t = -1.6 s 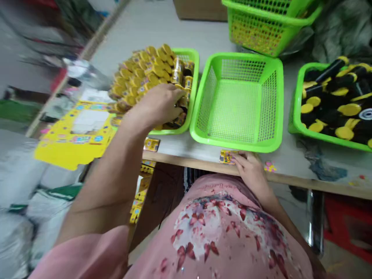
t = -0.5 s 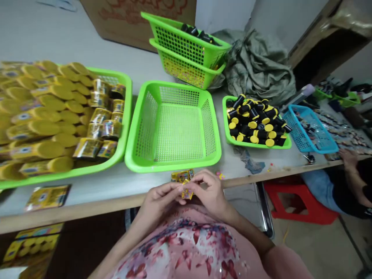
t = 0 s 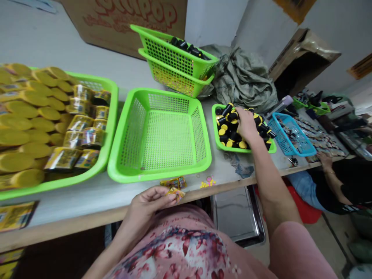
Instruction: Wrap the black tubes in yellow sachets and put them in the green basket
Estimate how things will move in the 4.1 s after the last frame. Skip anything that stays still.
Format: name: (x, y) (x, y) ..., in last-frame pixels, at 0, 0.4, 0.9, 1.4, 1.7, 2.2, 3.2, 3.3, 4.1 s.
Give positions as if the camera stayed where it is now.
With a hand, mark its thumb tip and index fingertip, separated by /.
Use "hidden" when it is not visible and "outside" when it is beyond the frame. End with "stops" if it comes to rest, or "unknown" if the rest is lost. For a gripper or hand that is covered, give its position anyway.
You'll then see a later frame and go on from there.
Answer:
yellow printed sachet sleeve: (176, 194) (174, 196) (177, 196) (173, 198) (173, 199) (175, 200) (183, 198) (181, 199) (184, 201)
black tube with yellow cap: (237, 116) (226, 115) (189, 189) (182, 196) stops
left hand: (178, 195)/(171, 194) (172, 198)/(167, 198) (173, 201)/(172, 194) (179, 204)/(177, 193) (181, 204)/(178, 194) (185, 203)/(181, 195) (184, 205)/(184, 194) (186, 205)/(183, 194) (181, 197)/(188, 195)
right hand: (239, 121)/(234, 111) (229, 124)/(228, 113) (194, 190)/(181, 184) (189, 198)/(172, 191) (192, 197)/(173, 194) (194, 201)/(170, 196) (188, 199)/(185, 187) (187, 195)/(187, 187) (182, 210)/(187, 186)

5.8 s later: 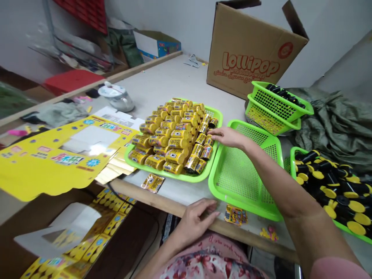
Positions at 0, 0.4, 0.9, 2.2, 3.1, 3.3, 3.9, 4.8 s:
yellow printed sachet sleeve: hidden hidden (238, 211) (238, 212) (242, 217) (242, 220) (245, 237) (244, 230)
black tube with yellow cap: hidden hidden hidden hidden (346, 180) (311, 209) (263, 234) (260, 230)
left hand: (218, 213)/(219, 205) (218, 214)/(218, 208) (281, 241)/(298, 238) (243, 221)/(238, 215) (243, 220)/(239, 219) (244, 224)/(242, 227) (251, 244)/(246, 233) (257, 236)/(251, 223)
right hand: (211, 137)/(205, 137) (268, 171)/(263, 169) (308, 229)/(303, 227) (243, 220)/(238, 215) (334, 179)/(338, 173) (314, 213)/(310, 198) (270, 240)/(259, 224) (263, 239)/(254, 220)

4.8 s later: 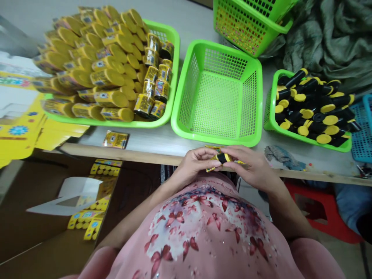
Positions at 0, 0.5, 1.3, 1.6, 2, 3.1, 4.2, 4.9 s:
yellow printed sachet sleeve: (213, 163) (216, 161) (218, 163) (218, 161) (218, 159) (219, 168) (220, 174) (221, 166)
black tube with yellow cap: (224, 158) (221, 155) (220, 160) (220, 158) (219, 156) (222, 165) (221, 171) (222, 163)
left hand: (221, 163)/(219, 155) (221, 156)/(220, 150) (224, 159)/(222, 154) (223, 158)/(225, 156) (227, 162)/(220, 153) (225, 165)/(222, 165) (226, 170)/(222, 167) (221, 163)/(225, 164)
right hand: (227, 164)/(218, 151) (211, 171)/(225, 147) (219, 167)/(222, 152) (219, 167)/(227, 147) (217, 166)/(220, 151) (219, 172)/(221, 157) (221, 177)/(220, 164) (216, 174)/(224, 152)

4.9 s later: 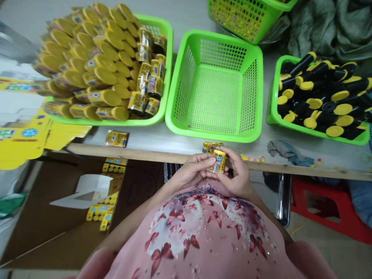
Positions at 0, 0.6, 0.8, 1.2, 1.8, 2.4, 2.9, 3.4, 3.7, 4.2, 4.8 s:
left hand: (216, 160)/(222, 161) (218, 162)/(222, 161) (219, 161)/(224, 162) (220, 161)/(220, 162) (227, 168)/(221, 161) (225, 164)/(218, 158) (217, 161)/(218, 151) (218, 169)/(221, 163) (213, 162)/(219, 158) (214, 156)/(221, 155) (218, 160)/(219, 156)
right hand: (213, 171)/(220, 148) (216, 173)/(221, 151) (216, 171)/(218, 155) (217, 173)/(219, 157) (215, 173)/(214, 157) (217, 169)/(211, 155) (217, 169)/(224, 142) (216, 157)/(218, 150) (218, 153)/(216, 150) (212, 165)/(217, 144) (215, 165)/(217, 147)

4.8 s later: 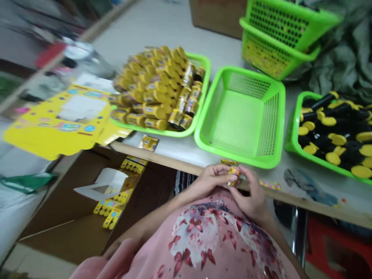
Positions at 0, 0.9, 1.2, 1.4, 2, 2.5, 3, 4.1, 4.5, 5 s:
yellow printed sachet sleeve: (234, 177) (204, 98) (196, 79) stops
black tube with yellow cap: (234, 174) (206, 97) (196, 77) stops
yellow printed sachet sleeve: hidden hidden hidden hidden (230, 165) (230, 165) (224, 165) (232, 175) (231, 174) (224, 170)
black tube with yellow cap: hidden hidden hidden hidden hidden hidden hidden (285, 144) (243, 169) (237, 169)
left hand: (237, 178)/(237, 173) (202, 167)/(201, 157) (200, 164)/(203, 157) (200, 163)/(204, 158) (231, 187)/(235, 184) (215, 167)/(214, 165) (223, 171)/(222, 163) (229, 177)/(227, 174) (229, 176)/(229, 172) (228, 174)/(229, 167)
right hand: (232, 182)/(237, 165) (208, 95)/(203, 86) (194, 73)/(192, 73) (201, 71)/(195, 69) (305, 185)/(307, 180) (265, 175)/(263, 170) (235, 169)/(229, 162) (297, 146)/(299, 137) (250, 169)/(249, 162) (242, 172)/(247, 165)

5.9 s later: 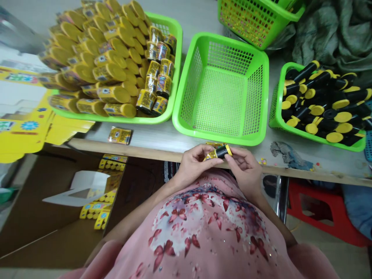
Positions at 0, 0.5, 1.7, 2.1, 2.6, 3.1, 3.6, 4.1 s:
yellow printed sachet sleeve: (212, 155) (216, 157) (224, 163) (223, 167) (221, 164) (219, 163) (206, 159) (144, 55)
black tube with yellow cap: (223, 151) (223, 156) (225, 159) (224, 164) (222, 161) (219, 160) (210, 158) (146, 53)
left hand: (224, 162)/(216, 153) (222, 162)/(221, 156) (226, 158)/(232, 163) (227, 164)/(226, 163) (222, 158)/(229, 158) (228, 163)/(222, 155) (214, 171)/(212, 142) (191, 153)/(194, 147)
right hand: (225, 157)/(228, 150) (230, 162)/(225, 156) (222, 169)/(231, 148) (221, 171)/(229, 152) (218, 171)/(230, 149) (219, 169)/(220, 152) (219, 165)/(202, 157) (142, 50)/(140, 43)

